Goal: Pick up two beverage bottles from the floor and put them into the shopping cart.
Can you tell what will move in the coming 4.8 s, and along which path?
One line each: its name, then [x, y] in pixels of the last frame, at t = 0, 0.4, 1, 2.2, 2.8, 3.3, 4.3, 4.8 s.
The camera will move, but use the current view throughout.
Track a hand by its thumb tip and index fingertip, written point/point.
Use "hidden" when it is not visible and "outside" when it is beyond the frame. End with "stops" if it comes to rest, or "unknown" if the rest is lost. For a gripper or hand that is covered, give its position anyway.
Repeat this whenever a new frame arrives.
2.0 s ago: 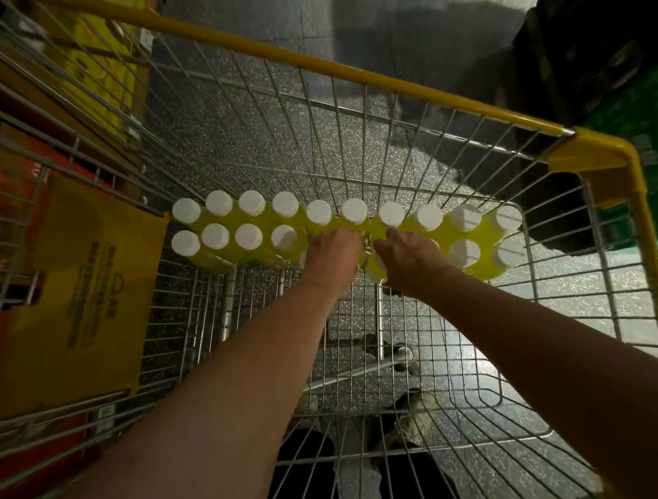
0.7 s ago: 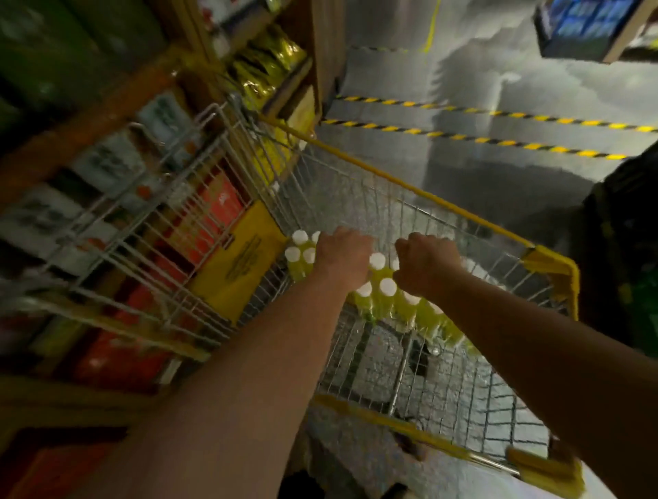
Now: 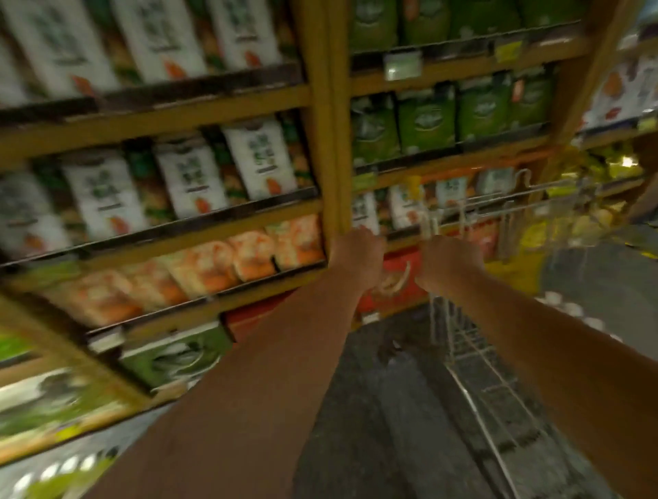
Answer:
left hand: [385, 265]/[378, 248] [112, 331]/[97, 309] outside unknown
right hand: [416, 267]/[427, 260] [124, 318]/[140, 302] outside unknown

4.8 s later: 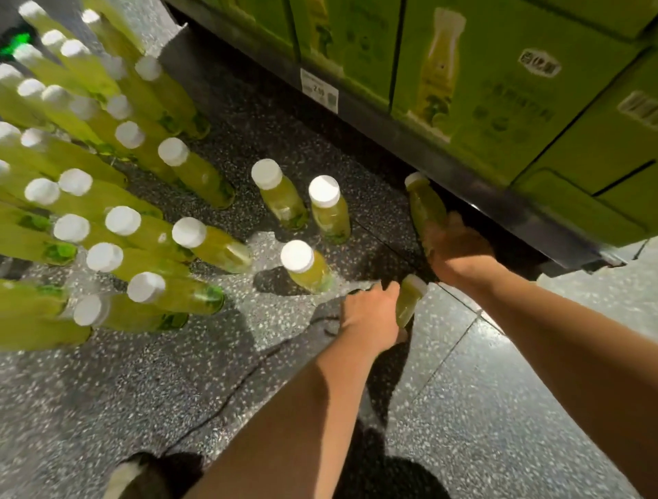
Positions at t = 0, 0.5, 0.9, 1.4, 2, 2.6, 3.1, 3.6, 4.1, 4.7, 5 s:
yellow-green drink bottle with white cap: [407, 301] [379, 295] [365, 282] [351, 258] hidden hidden hidden hidden hidden hidden hidden
yellow-green drink bottle with white cap: [427, 213] [422, 246] [414, 269] [417, 261] hidden hidden hidden hidden hidden hidden hidden
left hand: [404, 329]/[393, 289] [375, 330]/[357, 278] [371, 314]/[348, 281] [366, 305]/[315, 247] unknown
right hand: [433, 243]/[428, 209] [423, 279]/[453, 235] [408, 287]/[430, 277] [398, 311]/[447, 265] unknown

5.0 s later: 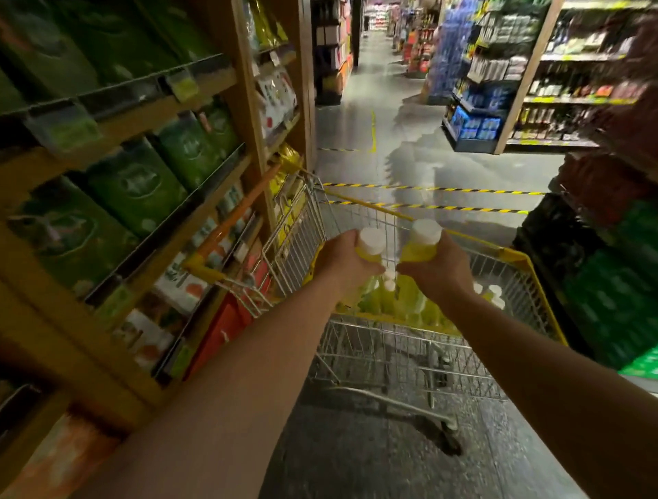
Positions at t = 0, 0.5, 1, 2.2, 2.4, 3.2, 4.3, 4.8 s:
yellow-green drink bottle with white cap: [364, 265] [352, 270] [348, 294] hidden hidden hidden hidden hidden
yellow-green drink bottle with white cap: [417, 265] [372, 264] [359, 295] [354, 295] [355, 290] hidden hidden hidden
left hand: [387, 267]/[368, 239] [358, 269]/[350, 260] [351, 295]/[348, 289] [339, 291]/[343, 284] [343, 287]/[341, 277] [237, 282]/[225, 280] unknown
right hand: [394, 265]/[419, 234] [364, 265]/[369, 255] [361, 300]/[359, 291] [359, 299]/[357, 285] [359, 285]/[359, 277] [247, 269]/[245, 255] unknown

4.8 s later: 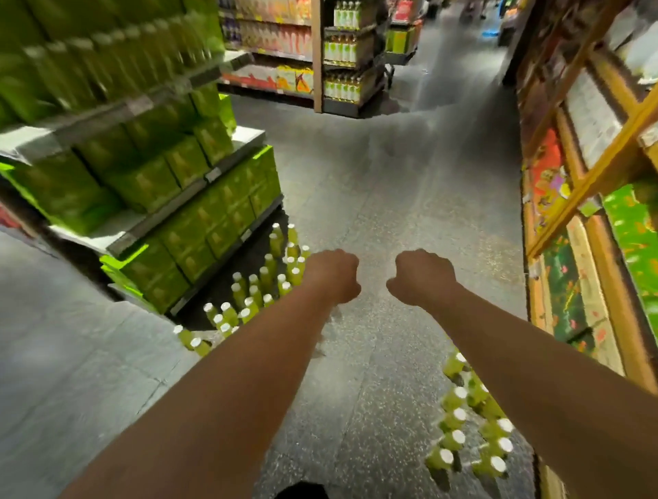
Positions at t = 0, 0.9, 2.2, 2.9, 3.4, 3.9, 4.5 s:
yellow-green drink bottle with white cap: hidden hidden hidden hidden [271, 185] [283, 143] [401, 184]
yellow-green drink bottle with white cap: hidden hidden [277, 197] [277, 224] [269, 176] [267, 134] [351, 181]
left hand: [355, 275]/[352, 262] [322, 163]/[319, 165] [278, 202]/[273, 204] [273, 229]/[270, 231] [267, 184]/[261, 187] [278, 138]/[264, 137] [384, 168]/[378, 177]
right hand: [395, 276]/[401, 276] [343, 154]/[344, 152] [281, 190]/[281, 192] [276, 220]/[271, 224] [267, 171]/[260, 176] [260, 120]/[254, 125] [354, 148]/[346, 156]

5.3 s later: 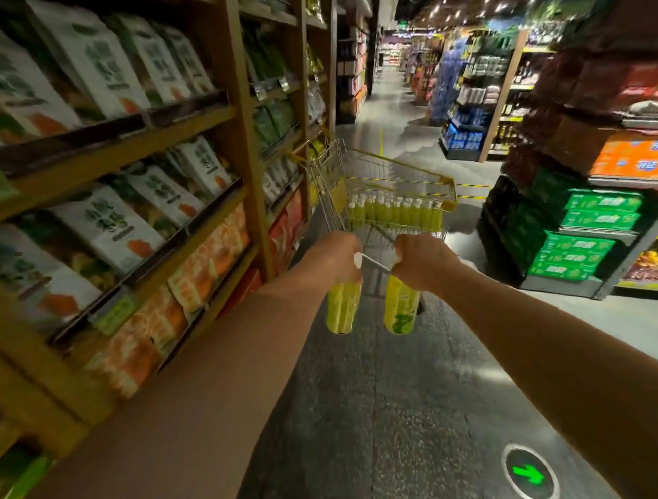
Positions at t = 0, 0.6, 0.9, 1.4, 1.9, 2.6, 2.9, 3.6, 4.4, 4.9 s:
yellow-green drink bottle with white cap: [344, 298] [366, 187] [369, 160] [367, 164] [369, 194] [370, 213] [370, 215] [371, 178] hidden hidden
yellow-green drink bottle with white cap: [402, 300] [397, 190] [390, 158] [382, 157] [377, 190] [377, 210] [376, 213] [379, 180] hidden hidden
left hand: [360, 278]/[357, 256] [374, 178]/[372, 172] [376, 153]/[374, 146] [371, 157]/[373, 153] [370, 184]/[372, 185] [371, 202]/[373, 200] [370, 206]/[372, 203] [373, 159]/[370, 159] [325, 142]/[319, 144] [281, 201]/[268, 202]
right hand: [398, 262]/[399, 247] [395, 178]/[395, 171] [390, 150]/[389, 143] [385, 151]/[384, 148] [381, 187]/[378, 186] [381, 210]/[379, 203] [380, 210]/[379, 207] [382, 161]/[383, 161] [332, 141]/[329, 138] [284, 191]/[280, 190]

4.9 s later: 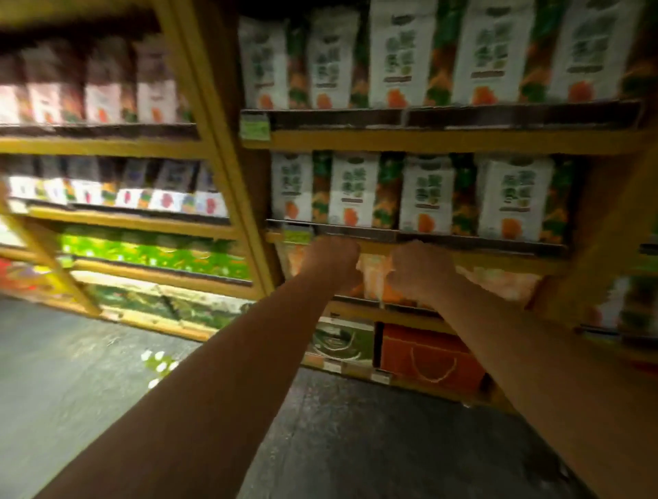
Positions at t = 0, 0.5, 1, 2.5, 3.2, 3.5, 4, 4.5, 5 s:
left hand: [356, 269]/[353, 259] [121, 307]/[113, 302] outside outside outside outside outside outside outside
right hand: [388, 270]/[396, 267] [165, 290]/[171, 281] outside outside outside outside outside outside outside

